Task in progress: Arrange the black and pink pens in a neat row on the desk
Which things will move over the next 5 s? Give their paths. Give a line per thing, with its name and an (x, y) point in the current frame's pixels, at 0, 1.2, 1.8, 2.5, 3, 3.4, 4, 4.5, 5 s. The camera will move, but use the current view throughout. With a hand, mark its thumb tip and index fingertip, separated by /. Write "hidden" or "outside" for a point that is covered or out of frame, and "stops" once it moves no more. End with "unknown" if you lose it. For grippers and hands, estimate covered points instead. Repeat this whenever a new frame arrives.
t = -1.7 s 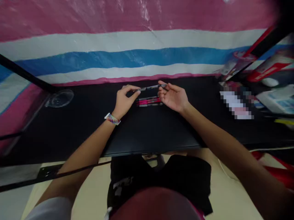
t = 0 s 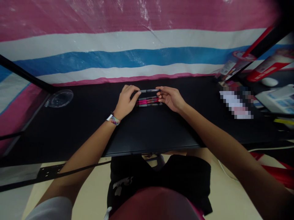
black pen with grey grip: (148, 91) (151, 90) (149, 91) (150, 97) stops
black pen with grey grip: (149, 105) (149, 105) (149, 105) (149, 105) (149, 105) (149, 109) (150, 96) (149, 93) (151, 92)
left hand: (142, 92)/(140, 95) (142, 95)/(143, 94) (141, 94)/(142, 91) (139, 96)/(143, 96) (137, 97)/(142, 97) (137, 96)/(141, 96) (146, 98)/(146, 97) (143, 95)/(142, 95) (142, 94)/(141, 101)
right hand: (159, 88)/(157, 89) (166, 79)/(158, 85) (158, 88)/(157, 88) (160, 95)/(155, 96) (161, 95)/(156, 96) (150, 110)/(150, 110) (154, 96)/(154, 96) (160, 89)/(160, 90) (158, 89)/(160, 88)

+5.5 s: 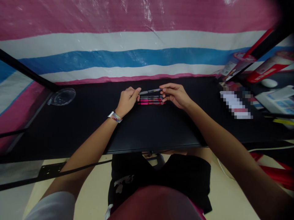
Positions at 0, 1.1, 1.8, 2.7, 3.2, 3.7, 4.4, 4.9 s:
black pen with grey grip: (151, 92) (156, 85) (151, 91) (150, 90) (150, 90) (152, 89) stops
left hand: (141, 88)/(139, 100) (139, 88)/(137, 90) (142, 90)/(140, 91) (143, 90)/(140, 83) (143, 92)/(143, 92) (144, 92)/(144, 89) stops
right hand: (161, 90)/(161, 88) (167, 84)/(169, 83) (162, 89)/(162, 87) (161, 89)/(161, 88) (161, 89)/(161, 88) (168, 84)/(159, 85) (168, 82)/(159, 84) (167, 83)/(163, 82)

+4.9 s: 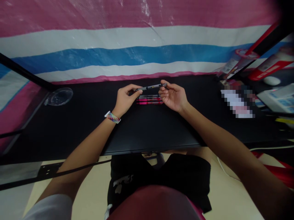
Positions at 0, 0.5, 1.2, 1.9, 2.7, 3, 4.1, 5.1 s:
black pen with grey grip: (151, 87) (151, 87) (150, 87) (149, 94) stops
pink pen: (150, 103) (150, 103) (150, 103) (150, 103) (150, 103) (147, 103) (150, 91) (150, 89)
left hand: (143, 92)/(143, 89) (143, 92)/(143, 89) (141, 91)/(142, 87) (138, 94)/(141, 93) (140, 89)/(144, 89) (136, 86)/(140, 89) (144, 93)/(145, 91) (141, 89)/(139, 89)
right hand: (166, 82)/(162, 81) (166, 82)/(162, 82) (160, 86)/(159, 85) (160, 93)/(157, 95) (160, 91)/(155, 85) (152, 102)/(149, 104) (159, 87)/(159, 89) (159, 89)/(160, 86)

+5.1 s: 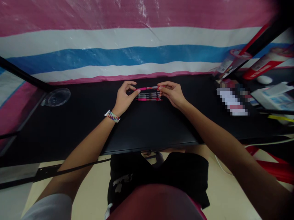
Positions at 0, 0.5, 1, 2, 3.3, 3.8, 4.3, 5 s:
right hand: (158, 88)/(158, 86) (163, 85)/(164, 82) (158, 89)/(158, 86) (157, 89)/(157, 87) (165, 81)/(153, 81) (166, 81)/(154, 80) (164, 79)/(154, 79) (160, 91)/(156, 91)

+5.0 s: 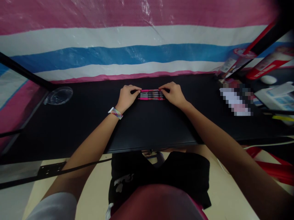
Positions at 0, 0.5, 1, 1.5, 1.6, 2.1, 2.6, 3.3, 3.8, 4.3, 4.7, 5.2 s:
pink pen: (151, 99) (151, 99) (149, 101) (151, 92) (150, 90) (149, 88) (151, 87) (150, 87) (152, 83) (152, 83) (151, 87) (151, 87)
left hand: (140, 91)/(142, 90) (137, 89)/(141, 89) (137, 89)/(139, 89) (148, 94)/(148, 94) (146, 92)/(146, 91) (146, 89)/(144, 89) (142, 86)/(140, 87) (139, 82)/(138, 88) (138, 84)/(137, 86) (137, 85)/(136, 84) (140, 86)/(139, 93) (145, 91)/(141, 82)
right hand: (162, 90)/(158, 90) (163, 89)/(157, 90) (154, 102)/(150, 103) (155, 94)/(154, 93) (156, 91)/(155, 92) (157, 89)/(157, 85) (158, 88)/(157, 85) (158, 89)/(158, 84) (164, 84)/(164, 81) (167, 83)/(167, 79) (161, 89)/(160, 85) (160, 89)/(160, 85)

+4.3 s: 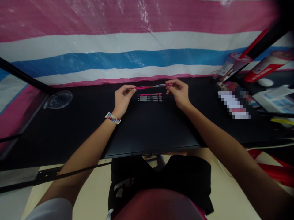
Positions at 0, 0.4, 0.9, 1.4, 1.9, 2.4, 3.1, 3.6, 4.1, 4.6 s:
left hand: (136, 89)/(136, 88) (139, 90)/(139, 97) (144, 95)/(140, 86) (141, 94)/(142, 90) (142, 95)/(143, 93) (143, 94)/(144, 92) (143, 91)/(143, 90) (143, 92)/(143, 90) (144, 92)/(144, 91) (141, 92)/(144, 89)
right hand: (166, 87)/(166, 83) (160, 93)/(159, 89) (159, 93)/(159, 89) (158, 94)/(158, 90) (159, 93)/(158, 90) (159, 93)/(158, 90) (165, 87)/(156, 87) (166, 85)/(155, 87) (166, 83)/(155, 86) (160, 89)/(158, 88)

